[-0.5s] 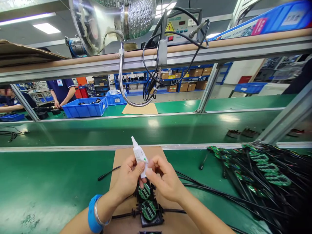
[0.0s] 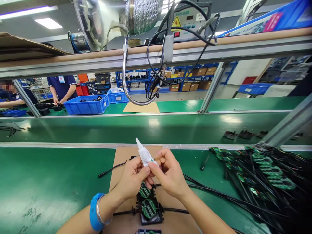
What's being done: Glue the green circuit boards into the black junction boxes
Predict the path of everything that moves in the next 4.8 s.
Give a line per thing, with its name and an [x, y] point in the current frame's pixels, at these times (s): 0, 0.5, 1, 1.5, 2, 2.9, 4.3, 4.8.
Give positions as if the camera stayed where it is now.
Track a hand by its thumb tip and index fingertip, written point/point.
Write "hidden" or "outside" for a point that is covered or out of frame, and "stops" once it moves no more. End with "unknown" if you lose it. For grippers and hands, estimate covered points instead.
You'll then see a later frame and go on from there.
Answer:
white glue tube: [146, 156] [144, 156] [152, 155] [140, 152] [142, 155] [143, 154] [144, 169] [144, 171]
left hand: [154, 166]/[153, 167] [153, 163]/[155, 168] [132, 175]/[137, 172] [133, 179]/[138, 171] [132, 180]/[137, 172] [132, 185]/[140, 174] [128, 182]/[138, 170] [128, 183]/[138, 170]
right hand: [150, 163]/[155, 161] [149, 162]/[145, 162] [151, 154]/[150, 156] [138, 152]/[139, 155] [142, 155]/[140, 157] [144, 154]/[141, 156] [145, 169]/[143, 172] [145, 170]/[142, 172]

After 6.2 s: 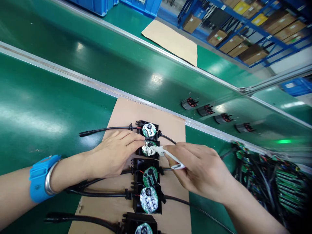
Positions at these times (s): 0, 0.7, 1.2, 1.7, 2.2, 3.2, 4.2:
white glue tube: [169, 156] [161, 155] [190, 180] [173, 196] [181, 211] [197, 231] outside
left hand: [127, 155]/[146, 145] [128, 157]/[145, 145] [131, 159]/[143, 153] [135, 177]/[138, 174] [136, 175]/[139, 173] unknown
right hand: [174, 159]/[166, 158] [166, 158]/[160, 160] [186, 178]/[179, 175] [177, 200]/[163, 193] [187, 213]/[175, 212] [196, 226]/[188, 232] outside

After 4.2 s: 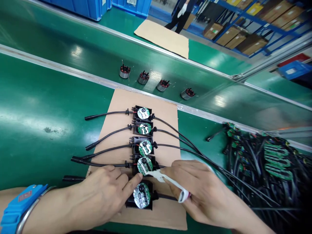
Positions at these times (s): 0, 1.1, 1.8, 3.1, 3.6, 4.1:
white glue tube: [170, 181] [164, 205] [161, 222] [160, 209] [183, 215] [207, 116]
left hand: [121, 196]/[142, 176] [124, 224]/[137, 212] [124, 218]/[136, 208] [128, 214]/[133, 206] [124, 216]/[135, 208] [117, 215]/[138, 208]
right hand: [177, 184]/[170, 190] [165, 205]/[152, 203] [169, 225]/[154, 226] [170, 211]/[150, 200] [186, 213]/[172, 205] [213, 111]/[217, 112]

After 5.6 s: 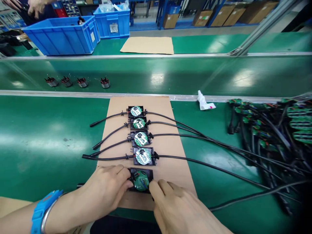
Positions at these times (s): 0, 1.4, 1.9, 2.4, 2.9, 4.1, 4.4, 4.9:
round green circuit board with cables: [141, 181] [143, 177] [143, 177] [145, 176] [145, 177] [146, 173] [142, 176] [140, 173]
left hand: [128, 182]/[130, 183] [128, 180]/[131, 183] [124, 177]/[127, 181] [122, 196]/[137, 177] [137, 191]/[145, 188] [139, 195]/[155, 177] [126, 181]/[136, 177] [127, 177]/[129, 181]
right hand: [166, 205]/[154, 200] [154, 199]/[141, 177] [152, 198]/[140, 177] [151, 197]/[142, 178] [164, 196]/[163, 198] [165, 176]/[157, 181] [160, 186]/[150, 177] [135, 193]/[134, 190]

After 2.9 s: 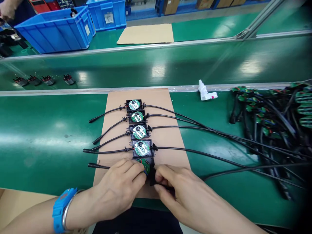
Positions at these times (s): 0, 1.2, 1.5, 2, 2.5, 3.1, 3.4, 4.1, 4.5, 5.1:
round green circuit board with cables: [145, 168] [145, 164] [142, 167] [140, 165] [143, 175] stops
left hand: [136, 181]/[144, 178] [139, 185]/[154, 168] [125, 172]/[134, 168] [127, 168]/[129, 173] [122, 150]/[126, 150] [133, 144]/[136, 144] [132, 145]/[136, 145] [127, 147]/[126, 154] [126, 148]/[131, 144] [137, 156]/[145, 153]
right hand: [162, 185]/[161, 186] [163, 167]/[156, 172] [158, 175]/[148, 168] [133, 182]/[133, 180] [173, 160]/[162, 157] [161, 160]/[157, 164] [153, 162]/[143, 149] [150, 162]/[143, 151] [150, 161]/[143, 149] [160, 159]/[156, 155]

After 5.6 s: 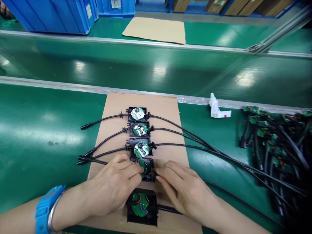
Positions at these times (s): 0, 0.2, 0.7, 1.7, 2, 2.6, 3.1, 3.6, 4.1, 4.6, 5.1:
round green circuit board with cables: [143, 168] [143, 167] [143, 168] [140, 175] stops
left hand: [134, 182]/[142, 183] [136, 185]/[151, 175] [132, 189]/[153, 170] [121, 148]/[125, 148] [128, 148]/[130, 150] [126, 147]/[129, 148] [119, 151]/[125, 152] [120, 163]/[135, 148] [133, 155]/[140, 156] [132, 157]/[140, 157] [133, 160]/[147, 151]
right hand: [163, 176]/[158, 182] [163, 173]/[161, 182] [162, 172]/[154, 169] [174, 163]/[161, 163] [166, 161]/[161, 169] [151, 160]/[139, 145] [149, 162]/[139, 146] [148, 163]/[140, 147] [159, 162]/[155, 159] [159, 150]/[159, 159] [157, 150]/[154, 156]

